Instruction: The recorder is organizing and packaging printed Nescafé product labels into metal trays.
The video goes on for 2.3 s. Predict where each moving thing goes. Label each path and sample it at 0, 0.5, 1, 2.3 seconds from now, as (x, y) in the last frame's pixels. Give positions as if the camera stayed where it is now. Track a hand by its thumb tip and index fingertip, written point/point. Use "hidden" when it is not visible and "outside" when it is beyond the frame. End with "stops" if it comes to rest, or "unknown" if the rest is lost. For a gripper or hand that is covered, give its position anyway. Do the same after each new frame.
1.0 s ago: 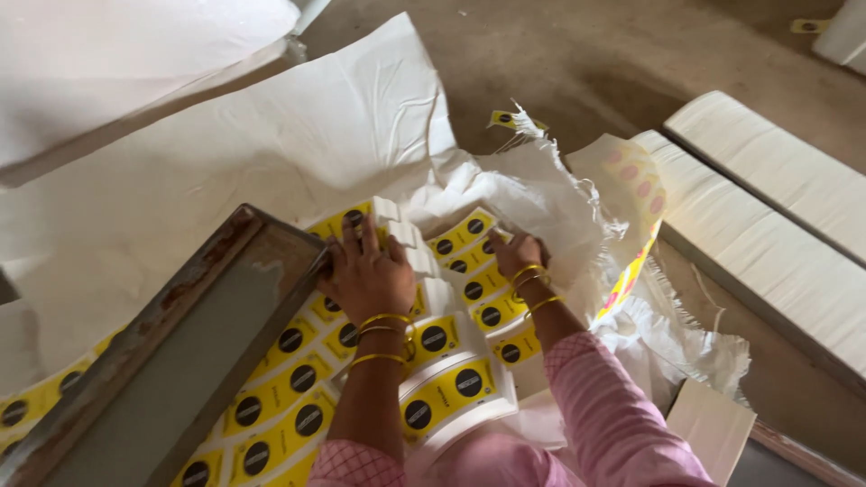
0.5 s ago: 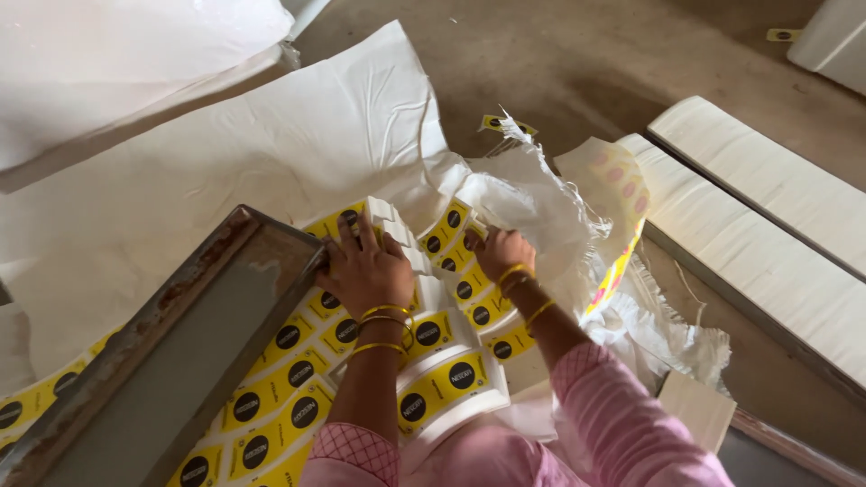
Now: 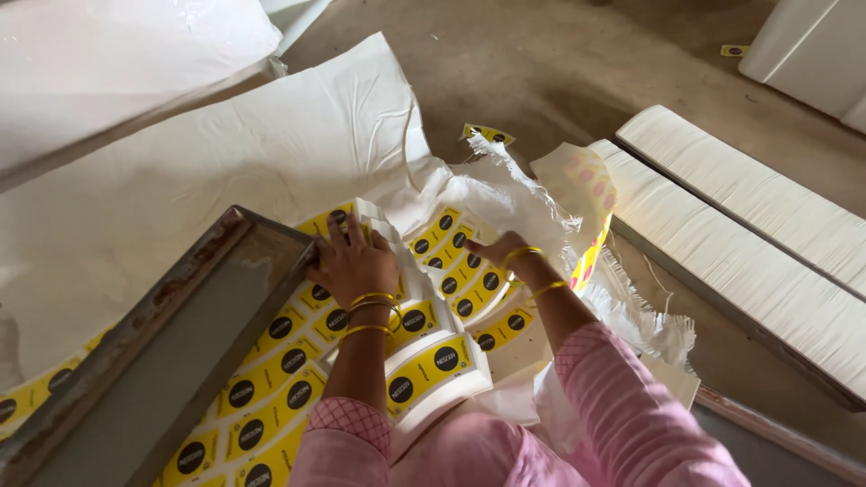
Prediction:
bunch of yellow Nescafé labels: (459, 264) (461, 262) (467, 262) (478, 275)
left hand: (372, 234)/(348, 211) (392, 226)/(385, 204) (458, 251)/(461, 244) (465, 250)/(483, 238)
right hand: (467, 249)/(493, 254) (474, 265)/(480, 272) (477, 263)/(487, 267) (513, 254)/(496, 249)

